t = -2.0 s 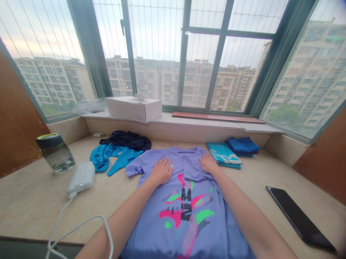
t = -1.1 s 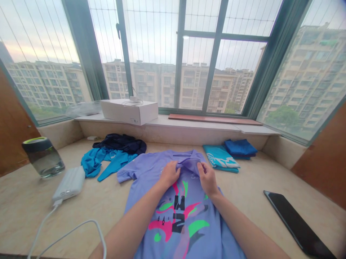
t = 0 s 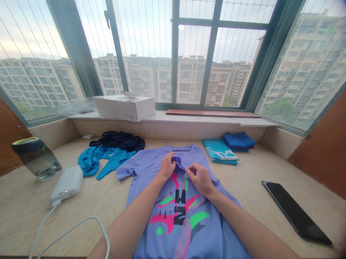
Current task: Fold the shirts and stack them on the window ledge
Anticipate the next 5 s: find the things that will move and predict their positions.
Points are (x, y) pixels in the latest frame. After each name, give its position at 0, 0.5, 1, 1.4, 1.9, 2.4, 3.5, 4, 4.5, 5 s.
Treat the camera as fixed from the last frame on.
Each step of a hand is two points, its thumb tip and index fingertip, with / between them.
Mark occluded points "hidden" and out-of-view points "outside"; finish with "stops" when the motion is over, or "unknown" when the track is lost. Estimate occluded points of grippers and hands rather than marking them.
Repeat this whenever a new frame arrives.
left hand: (174, 161)/(177, 153) (179, 159)/(179, 155) (175, 162)/(178, 157) (169, 158)/(175, 154) (175, 161)/(176, 158) (173, 163)/(176, 158) (187, 173)/(183, 164) (190, 178)/(190, 169) (183, 169)/(185, 165) (127, 169)/(126, 173)
right hand: (187, 169)/(187, 173) (188, 167)/(188, 172) (189, 168)/(190, 172) (184, 179)/(184, 181) (195, 167)/(196, 169) (201, 153)/(199, 154) (209, 167)/(212, 169) (204, 151)/(204, 152) (188, 165)/(191, 158) (188, 165)/(190, 158)

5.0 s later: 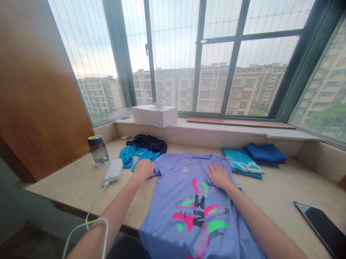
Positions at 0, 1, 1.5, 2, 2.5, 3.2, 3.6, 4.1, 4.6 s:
left hand: (154, 165)/(154, 168) (180, 163)/(181, 163) (190, 175)/(193, 175) (187, 174)/(186, 167) unknown
right hand: (206, 171)/(209, 164) (207, 170)/(209, 164) (191, 166)/(193, 167) (205, 158)/(203, 156) (200, 162)/(198, 162) (196, 166)/(195, 160) (195, 168)/(194, 164) (201, 162)/(195, 160) (196, 168)/(194, 167)

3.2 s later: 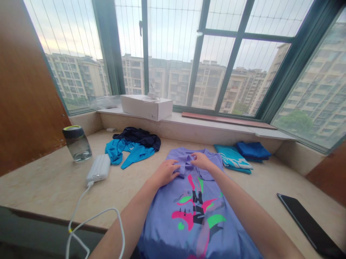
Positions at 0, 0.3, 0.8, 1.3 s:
left hand: (178, 174)/(181, 168) (178, 170)/(180, 172) (180, 168)/(183, 169) (174, 157)/(178, 156)
right hand: (192, 162)/(190, 156) (191, 164)/(189, 160) (196, 159)/(190, 156) (192, 164)/(190, 164)

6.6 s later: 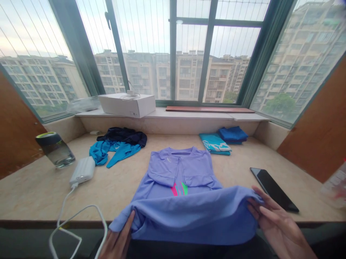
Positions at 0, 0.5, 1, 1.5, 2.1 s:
purple t-shirt with neon print: (181, 200) (182, 197) (182, 190) (178, 189) (179, 191)
left hand: (128, 237)/(134, 217) (132, 189)/(129, 195) (137, 159)/(136, 161) (132, 159)/(132, 161) (138, 161)/(136, 158)
right hand: (260, 204)/(253, 190) (237, 182)/(234, 184) (227, 161)/(227, 156) (223, 172)/(219, 167) (217, 174)/(215, 169)

